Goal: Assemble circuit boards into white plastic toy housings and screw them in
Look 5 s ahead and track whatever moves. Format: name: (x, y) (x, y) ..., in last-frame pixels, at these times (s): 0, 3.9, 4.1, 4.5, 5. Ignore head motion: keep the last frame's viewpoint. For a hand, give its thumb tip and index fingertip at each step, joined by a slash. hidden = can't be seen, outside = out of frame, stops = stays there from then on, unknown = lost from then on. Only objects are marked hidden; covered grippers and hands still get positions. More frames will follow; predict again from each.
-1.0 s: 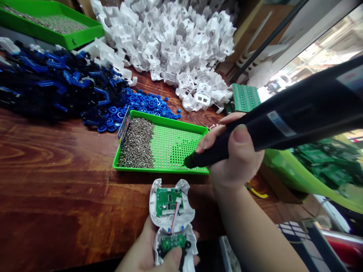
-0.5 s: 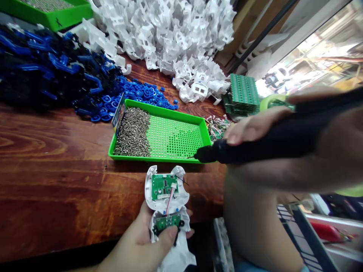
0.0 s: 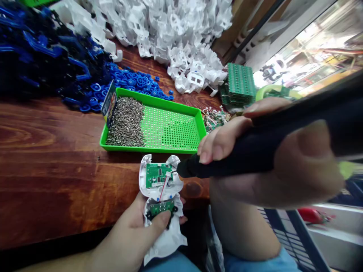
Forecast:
black electric screwdriver: hidden hidden (268, 75) (225, 57) (248, 76)
left hand: (177, 205)/(169, 188) (171, 215)/(166, 188) (173, 218)/(167, 187) stops

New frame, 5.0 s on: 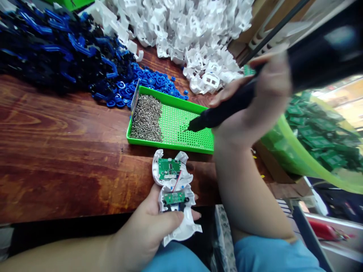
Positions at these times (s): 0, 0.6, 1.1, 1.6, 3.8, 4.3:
black electric screwdriver: (284, 79) hidden hidden (307, 108) hidden hidden

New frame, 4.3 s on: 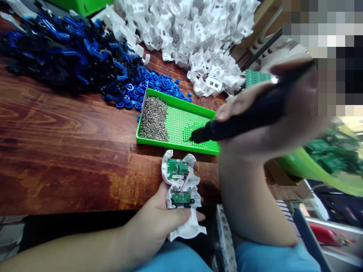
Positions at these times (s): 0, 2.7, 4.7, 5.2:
left hand: (196, 212)/(190, 187) (191, 220)/(191, 187) (198, 215)/(189, 165) (205, 216)/(193, 169)

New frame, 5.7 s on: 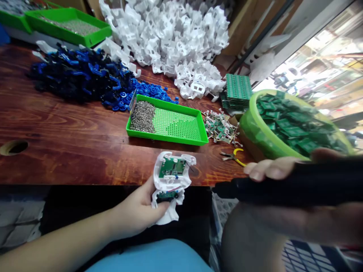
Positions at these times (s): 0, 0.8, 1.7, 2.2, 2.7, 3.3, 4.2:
black electric screwdriver: (261, 138) (338, 113) stops
white toy housing with wired circuit boards: (170, 187) (193, 219) (191, 220) (190, 223) (192, 219) (191, 219) (191, 223)
left hand: (176, 199)/(177, 179) (201, 244)/(194, 203) (202, 237)/(186, 192) (196, 235)/(184, 189) (188, 238)/(196, 208) (183, 241)/(194, 213) (172, 246)/(197, 227)

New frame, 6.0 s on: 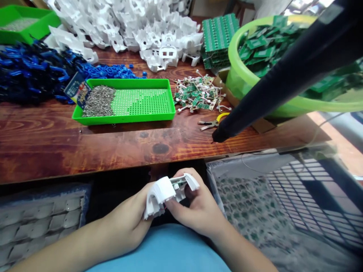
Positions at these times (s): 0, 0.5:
white toy housing with wired circuit boards: (168, 194) (190, 187)
right hand: (168, 204)/(174, 182) (203, 208)/(189, 184)

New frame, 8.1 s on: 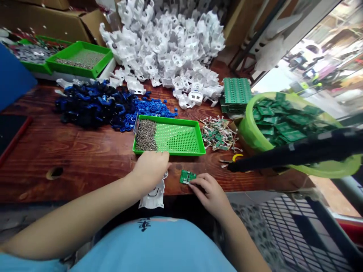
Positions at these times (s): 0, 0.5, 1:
white toy housing: (154, 192) (152, 182) (153, 183)
green circuit board: (188, 178) (160, 165) (155, 167)
left hand: (170, 163)/(164, 163) (151, 180)/(142, 161) (150, 178)/(145, 159)
right hand: (192, 185)/(190, 183) (167, 175)/(166, 173) (159, 173)/(160, 175)

